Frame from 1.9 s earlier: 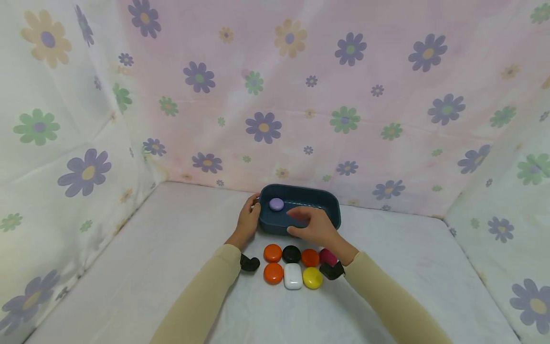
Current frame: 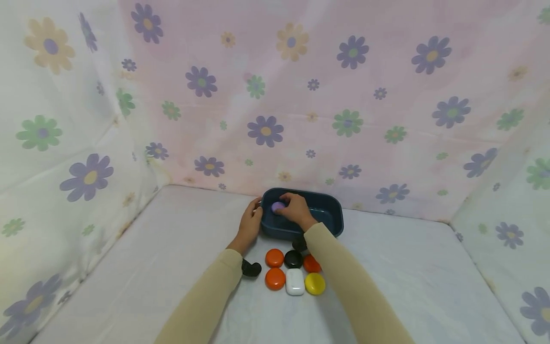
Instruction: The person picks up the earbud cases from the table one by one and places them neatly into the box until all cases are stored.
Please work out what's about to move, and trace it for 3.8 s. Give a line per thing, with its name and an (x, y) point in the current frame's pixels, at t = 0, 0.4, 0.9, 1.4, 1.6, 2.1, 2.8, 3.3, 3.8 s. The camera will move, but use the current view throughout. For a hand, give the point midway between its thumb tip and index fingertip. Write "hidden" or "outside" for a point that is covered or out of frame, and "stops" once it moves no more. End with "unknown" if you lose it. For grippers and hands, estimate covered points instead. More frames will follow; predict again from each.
lavender round earbud case: (278, 207) (278, 208) (278, 207) (278, 207) (277, 206) (279, 200) (300, 211) (320, 241) (335, 269)
right hand: (272, 204) (272, 205) (272, 205) (273, 206) (271, 204) (273, 200) (293, 213) (313, 242) (327, 270)

